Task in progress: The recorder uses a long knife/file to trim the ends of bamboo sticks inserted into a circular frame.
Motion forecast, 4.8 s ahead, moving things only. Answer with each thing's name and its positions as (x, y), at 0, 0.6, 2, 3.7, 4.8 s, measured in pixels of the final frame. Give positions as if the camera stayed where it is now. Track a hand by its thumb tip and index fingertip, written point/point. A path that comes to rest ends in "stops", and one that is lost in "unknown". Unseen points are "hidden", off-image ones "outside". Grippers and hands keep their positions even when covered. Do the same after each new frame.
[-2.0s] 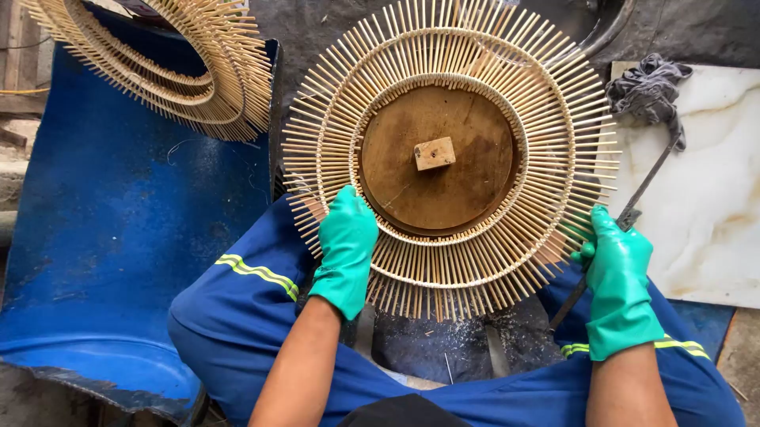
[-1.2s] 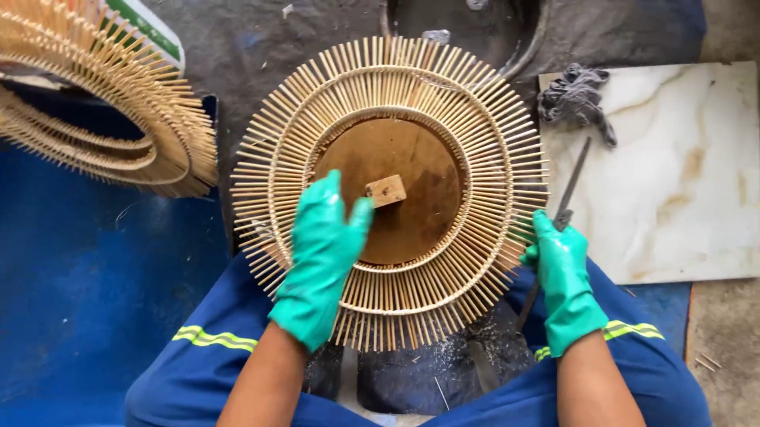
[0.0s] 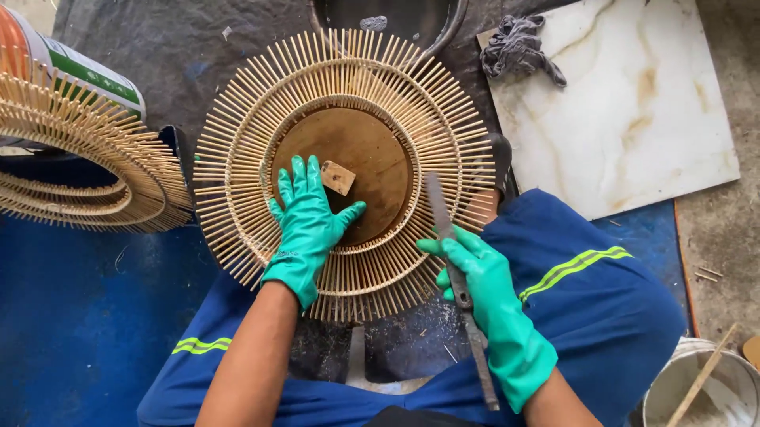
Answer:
round bamboo stick frame: (342, 176) (317, 153) (324, 173) (328, 176) (340, 176)
long metal knife: (461, 291) outside hidden hidden hidden
wooden turntable disc with center block: (341, 178) (312, 154) (324, 171) (326, 173) (334, 173)
left hand: (364, 212)/(308, 158) (279, 197)/(265, 186) (310, 88)/(289, 95) (346, 214)/(294, 162) (352, 208)/(297, 160)
right hand: (449, 242)/(438, 228) outside (317, 87)/(347, 92) (740, 419)/(753, 413) (753, 394)/(729, 379)

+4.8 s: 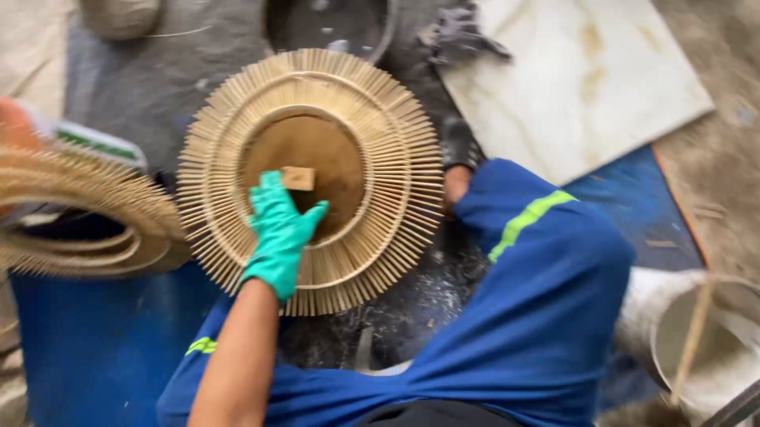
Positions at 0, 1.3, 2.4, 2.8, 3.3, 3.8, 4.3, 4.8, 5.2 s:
round bamboo stick frame: (309, 180) (299, 169) (302, 183) (303, 182) (305, 183) (297, 180) (292, 178) (298, 170) (298, 176)
long metal knife: hidden (457, 275) (466, 286) (468, 288) (461, 293) (543, 236) (481, 255) (478, 260) (502, 272)
left hand: (326, 207)/(267, 173) (319, 213)/(269, 166) (327, 213)/(273, 170) (324, 217)/(277, 169) (313, 228)/(282, 171) (355, 210)/(319, 176) (369, 204)/(348, 179) (364, 213)/(353, 191) (334, 242)/(341, 221)
right hand: (722, 296)/(701, 290) (440, 230)/(432, 221) (449, 244)/(440, 233) (447, 244)/(439, 240) (451, 249)/(442, 236) (521, 210)/(495, 211) (404, 228)/(395, 213) (398, 242)/(389, 228) (410, 253)/(402, 239)

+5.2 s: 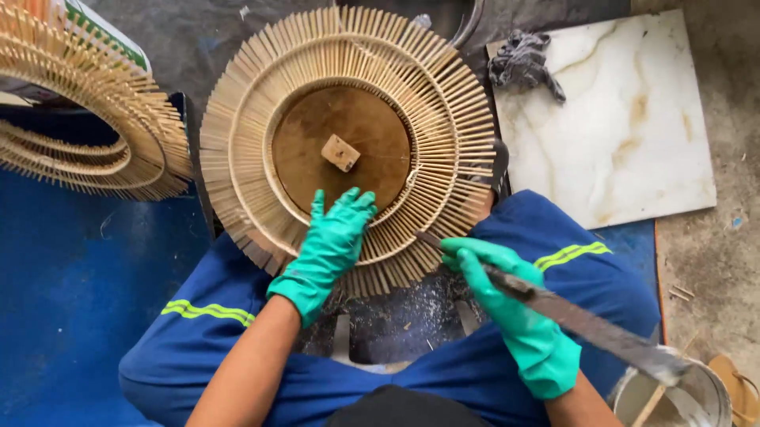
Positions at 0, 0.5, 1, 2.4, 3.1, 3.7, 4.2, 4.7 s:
long metal knife: (550, 306) (537, 313) (554, 242) (488, 289) (484, 315) (477, 312) (479, 300) (479, 294)
left hand: (362, 226)/(375, 207) (411, 193)/(396, 162) (371, 186)/(344, 166) (366, 189)/(312, 146) (376, 176)/(309, 145) (373, 169)/(305, 148) (368, 181)/(310, 145) (364, 182)/(313, 138)
right hand: (457, 261)/(450, 245) (457, 257)/(451, 235) (497, 231)/(473, 248) (491, 246)/(482, 232) (487, 269)/(478, 254) (474, 279)/(460, 265) (470, 257)/(458, 243) (484, 259)/(473, 244)

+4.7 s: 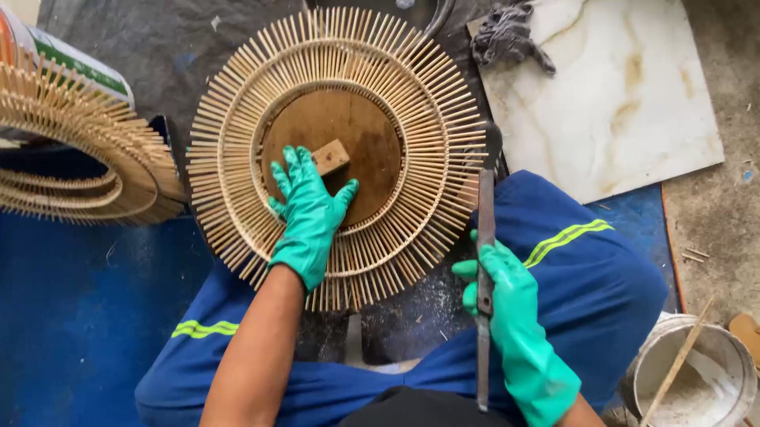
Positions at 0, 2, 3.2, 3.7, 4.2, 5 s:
round bamboo stick frame: (335, 158) (341, 171) (348, 193) (318, 177) (328, 175) (329, 196)
long metal knife: (484, 292) (748, 370) hidden hidden hidden hidden
left hand: (357, 187)/(300, 148) (338, 203)/(312, 156) (234, 276)/(226, 288) (291, 77)/(279, 79) (288, 57)/(283, 60) (187, 145)/(187, 150)
right hand: (487, 255)/(474, 241) outside (451, 79)/(452, 91) (354, 29)/(372, 30) (301, 60)/(323, 54) (473, 150)/(470, 167)

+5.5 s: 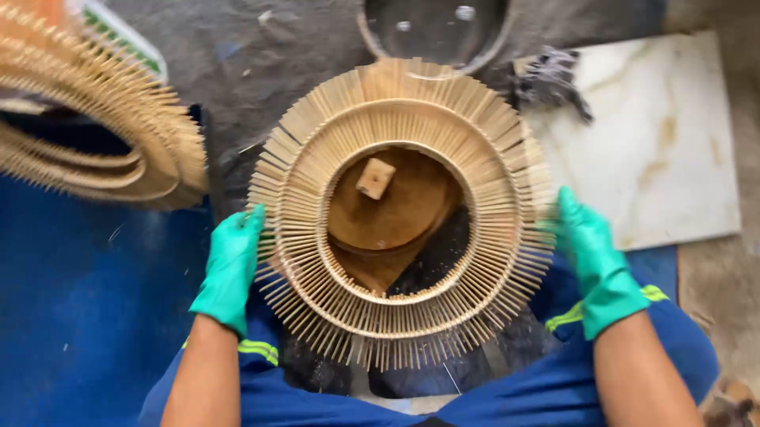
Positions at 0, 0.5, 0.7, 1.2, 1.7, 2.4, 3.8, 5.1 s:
round bamboo stick frame: (399, 218) (412, 216) (423, 224) (411, 218) (401, 217) (405, 222) (396, 215) (385, 197)
left hand: (260, 210)/(267, 217) (279, 245)/(287, 262) (279, 229)/(265, 230) (284, 265)/(274, 282) (380, 119)/(365, 116) (383, 111)/(356, 112) (265, 250)/(264, 251) (335, 245)/(300, 222)
right hand: (566, 195)/(546, 206) (572, 206)/(556, 214) (575, 182)/(562, 197) (485, 68)/(482, 83) (408, 59)/(425, 65) (383, 109)/(404, 103) (530, 181)/(530, 186) (361, 97)/(378, 95)

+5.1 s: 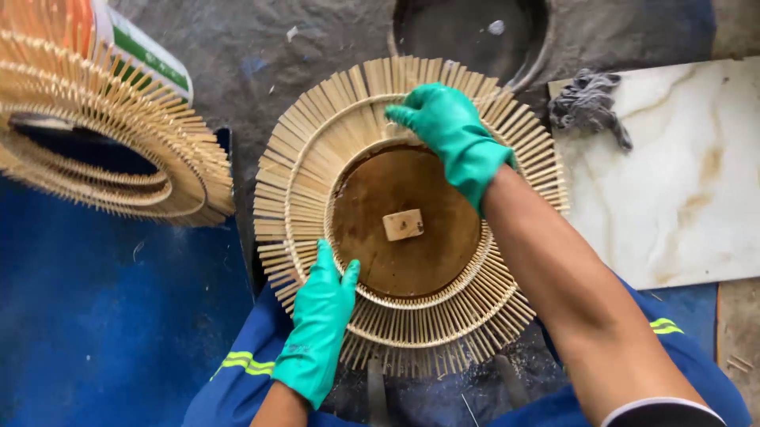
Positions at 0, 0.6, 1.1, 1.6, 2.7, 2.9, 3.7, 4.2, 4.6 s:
round bamboo stick frame: (408, 219) (415, 213) (406, 218) (412, 223) (417, 223) (415, 231) (406, 234) (406, 238) (403, 244)
left hand: (354, 265)/(318, 239) (356, 185)/(337, 157) (392, 151)/(376, 152) (388, 138)/(367, 145) (389, 141)/(362, 143) (378, 153)/(351, 161) (316, 239)/(316, 233) (331, 221)/(324, 225) (333, 190)/(324, 198)
right hand: (391, 115)/(408, 113) (569, 219)/(555, 227) (479, 90)/(502, 103) (397, 143)/(420, 137) (395, 139)/(421, 135) (388, 149)/(415, 144) (452, 132)/(474, 139) (422, 146)/(427, 149) (421, 151)/(426, 153)

